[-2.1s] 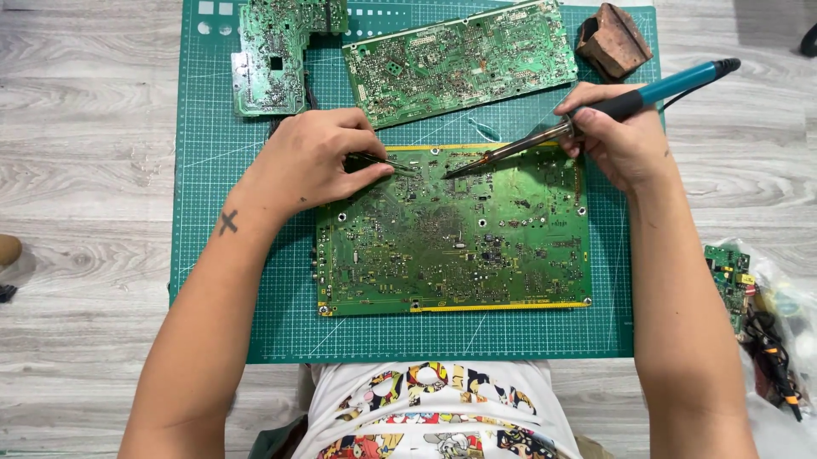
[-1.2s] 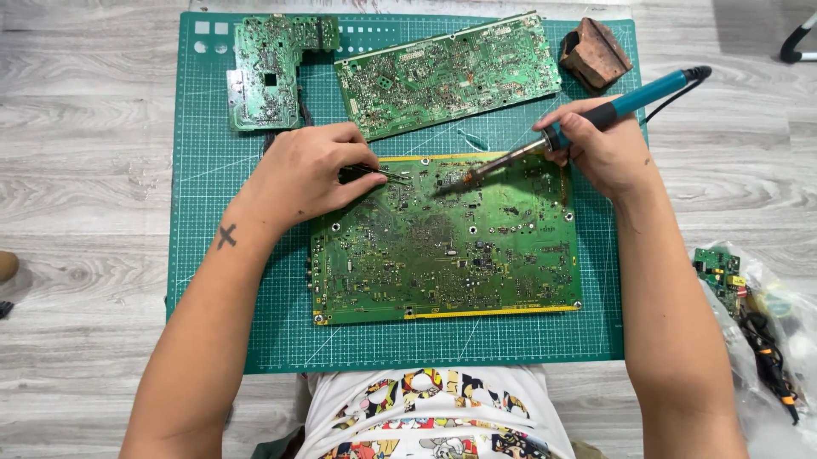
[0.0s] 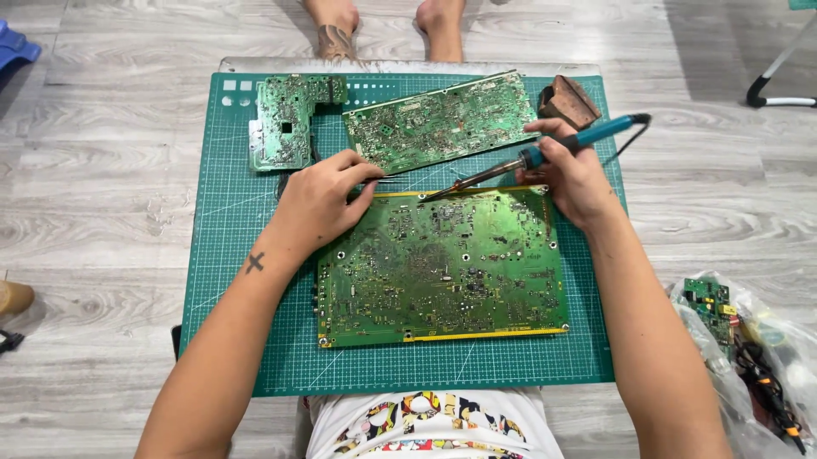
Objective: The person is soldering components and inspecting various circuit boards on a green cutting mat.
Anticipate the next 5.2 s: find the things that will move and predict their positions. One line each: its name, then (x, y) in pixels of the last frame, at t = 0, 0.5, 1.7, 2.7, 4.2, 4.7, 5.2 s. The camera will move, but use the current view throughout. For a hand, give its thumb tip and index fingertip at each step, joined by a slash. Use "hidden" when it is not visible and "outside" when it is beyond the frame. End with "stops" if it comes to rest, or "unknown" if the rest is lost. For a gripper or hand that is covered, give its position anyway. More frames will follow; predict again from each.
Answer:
teal and black soldering iron: (532, 157) (494, 146) (482, 148) stops
black tweezers: (363, 185) (377, 181) (368, 180) (329, 173) (344, 181) stops
clear plastic bag of electronic parts: (740, 357) (740, 357) (740, 357) (753, 383) hidden (713, 359) (713, 359)
small L-shaped circuit board with black cable: (288, 120) (288, 120) (288, 120) (288, 120) (288, 120) (278, 108) (285, 96)
left hand: (375, 186)/(379, 177) (371, 186)/(377, 162) (359, 181)/(364, 173) (316, 178)/(320, 176) (263, 187)/(262, 162) (281, 162)/(244, 102) (346, 159)/(340, 100)
right hand: (545, 141)/(533, 130) (536, 150)/(520, 153) (581, 355)/(591, 343) outside unknown

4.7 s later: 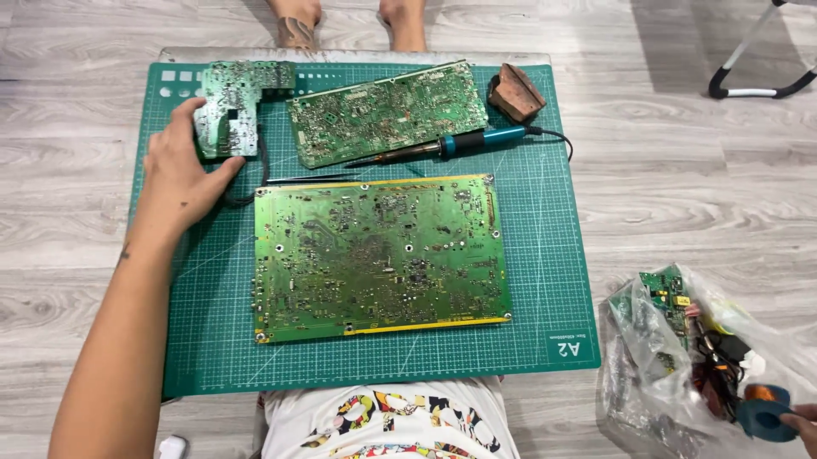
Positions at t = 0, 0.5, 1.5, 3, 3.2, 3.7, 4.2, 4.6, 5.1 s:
blue spool of copper wire: hidden (700, 248) (363, 210) (368, 256) (363, 249) (365, 236) (362, 233) (368, 192) (381, 178)
left hand: (240, 162)/(197, 99) (300, 160)/(293, 98) (347, 235)/(340, 168) (341, 262)/(374, 206) (337, 251)/(369, 198) (353, 237)/(366, 184) (351, 231)/(360, 179) (354, 211)/(330, 148) (357, 218)/(324, 158)

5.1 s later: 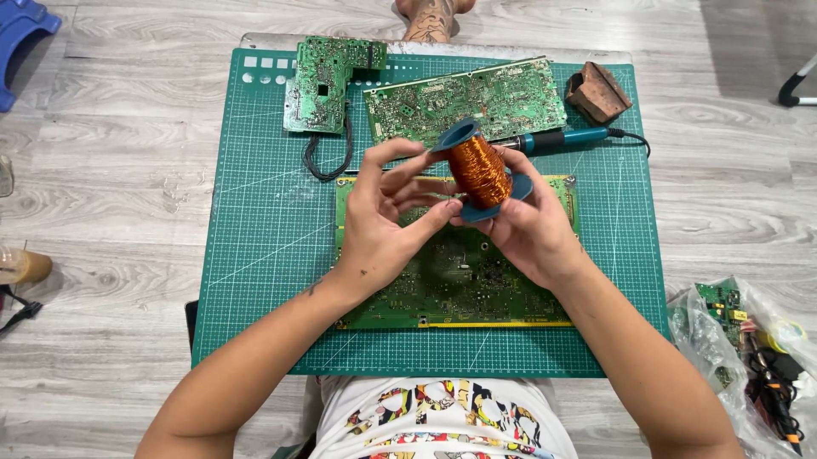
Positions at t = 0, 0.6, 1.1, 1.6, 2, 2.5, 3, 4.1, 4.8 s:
blue spool of copper wire: (479, 171) (489, 197) (453, 243) (468, 189) (535, 157) (550, 158) (598, 117) (428, 265) (228, 177)
left hand: (452, 210)/(426, 149) (438, 198)/(437, 183) (424, 184)/(430, 175) (418, 198)/(419, 189) (366, 149)/(379, 146) unknown
right hand: (507, 204)/(485, 149) (540, 212)/(488, 165) (480, 277)/(458, 213) (481, 224)/(475, 172) (584, 167)/(540, 135) (593, 171)/(556, 133) (639, 152)/(598, 99) (487, 255)/(455, 207) (550, 260)/(539, 244)

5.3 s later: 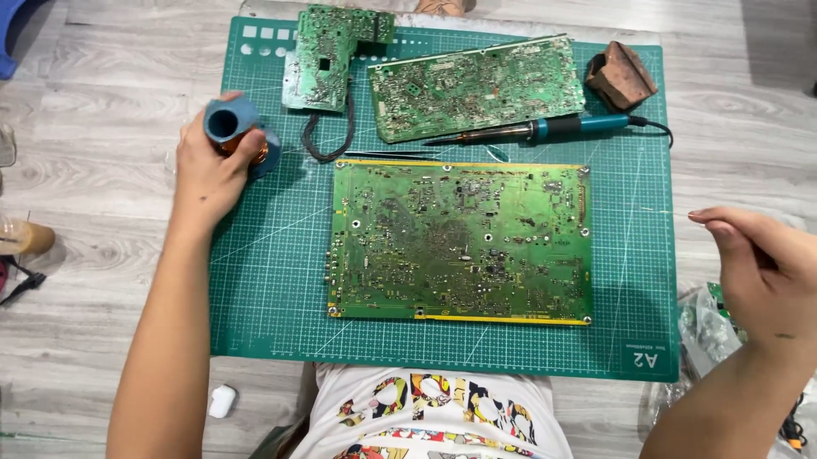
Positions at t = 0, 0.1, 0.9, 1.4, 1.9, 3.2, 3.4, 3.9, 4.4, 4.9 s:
short piece of thin copper wire: (671, 213) (663, 210) (524, 175) (446, 153) (450, 169) hidden hidden hidden hidden hidden
left hand: (264, 133)/(239, 112) (261, 142)/(213, 83) (512, 180)/(504, 179) (402, 149)/(398, 152) (428, 175)/(424, 166) (440, 204)/(442, 194) (441, 203)/(444, 193) (447, 210)/(448, 199) stops
right hand: (709, 216)/(700, 211) (715, 217)/(705, 209) (548, 189)/(543, 174) (497, 170)/(487, 158) (479, 187)/(472, 174) (481, 198)/(486, 177) (481, 200)/(485, 175) (477, 206)/(474, 183) (478, 199)/(484, 168) (478, 203)/(479, 179)

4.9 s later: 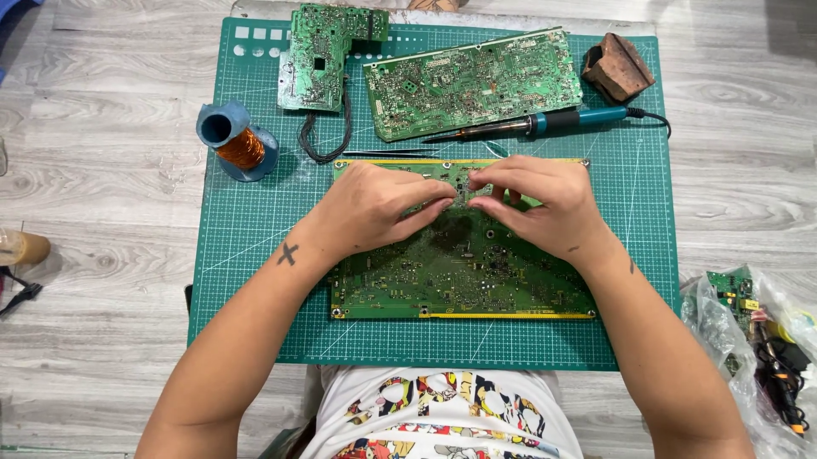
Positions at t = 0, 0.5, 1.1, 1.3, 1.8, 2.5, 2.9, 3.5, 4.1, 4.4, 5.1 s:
right hand: (474, 202)/(475, 178) (470, 208)/(467, 183) (470, 211)/(470, 194) (469, 209)/(469, 187) (469, 207)/(472, 189) (469, 208)/(471, 193) (469, 210)/(469, 198) (472, 200)/(476, 184) (472, 202)/(475, 189) stops

